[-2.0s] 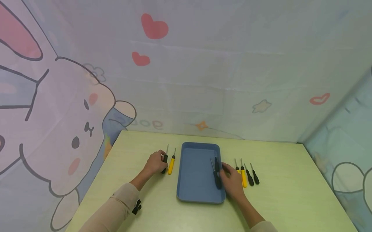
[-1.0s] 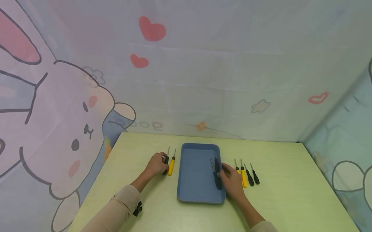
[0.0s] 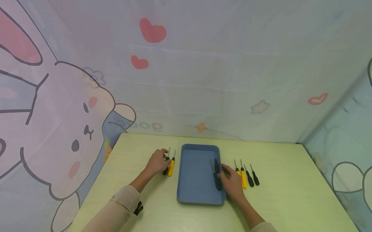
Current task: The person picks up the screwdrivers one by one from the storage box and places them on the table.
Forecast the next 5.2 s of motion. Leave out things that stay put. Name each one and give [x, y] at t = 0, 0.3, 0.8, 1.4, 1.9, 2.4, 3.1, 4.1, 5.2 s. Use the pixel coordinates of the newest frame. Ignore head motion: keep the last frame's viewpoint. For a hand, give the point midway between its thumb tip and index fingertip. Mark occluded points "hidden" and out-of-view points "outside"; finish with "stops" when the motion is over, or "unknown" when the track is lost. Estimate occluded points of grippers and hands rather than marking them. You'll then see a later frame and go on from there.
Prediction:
left hand: [169, 154] [171, 153] [175, 151] [181, 153] [184, 156] [188, 159] [195, 162] [204, 168] [211, 170]

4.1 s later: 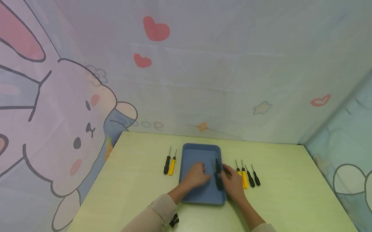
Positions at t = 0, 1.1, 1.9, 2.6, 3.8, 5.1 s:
black-handled screwdriver: [216, 175] [216, 175] [217, 176] [216, 177] [213, 174] [202, 163]
left hand: [205, 167] [212, 170] [213, 170] [212, 174] [211, 173] [201, 161]

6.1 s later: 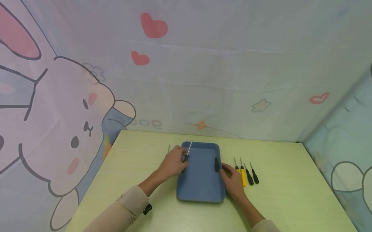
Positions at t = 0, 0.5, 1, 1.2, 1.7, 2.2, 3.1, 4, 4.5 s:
black-handled screwdriver: [187, 157] [180, 155] [173, 153] [170, 153] [165, 152] [162, 154] [160, 158] stops
left hand: [186, 154] [180, 153] [173, 151] [170, 150] [167, 149] [164, 151] [161, 155] [161, 157] [160, 153]

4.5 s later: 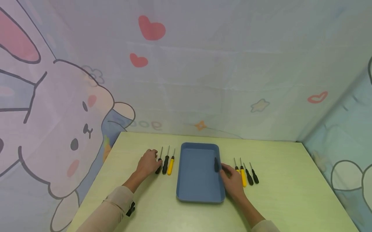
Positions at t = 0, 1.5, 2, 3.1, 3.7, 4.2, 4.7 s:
left hand: [160, 154] [176, 147] [182, 149] [195, 153] [200, 155] [204, 155] [208, 155]

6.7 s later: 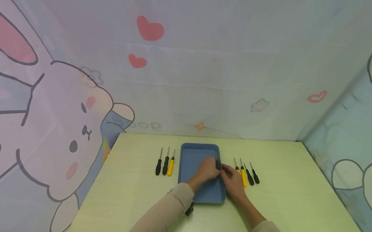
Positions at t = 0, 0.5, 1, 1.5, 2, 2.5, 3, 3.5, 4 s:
small black-handled screwdriver: [217, 164] [216, 164] [210, 163] [209, 159] [207, 157] [202, 155] [198, 155] [191, 152] [185, 151]
left hand: [215, 165] [215, 165] [209, 164] [206, 158] [205, 155] [201, 154] [197, 154] [190, 151] [184, 149]

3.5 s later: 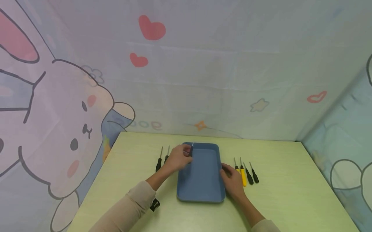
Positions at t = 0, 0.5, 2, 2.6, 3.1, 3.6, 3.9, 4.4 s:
small black-handled screwdriver: [191, 151] [185, 150] [165, 149] [158, 149] [154, 153] [151, 156] stops
left hand: [190, 150] [184, 149] [166, 147] [159, 149] [154, 152] [152, 157] stops

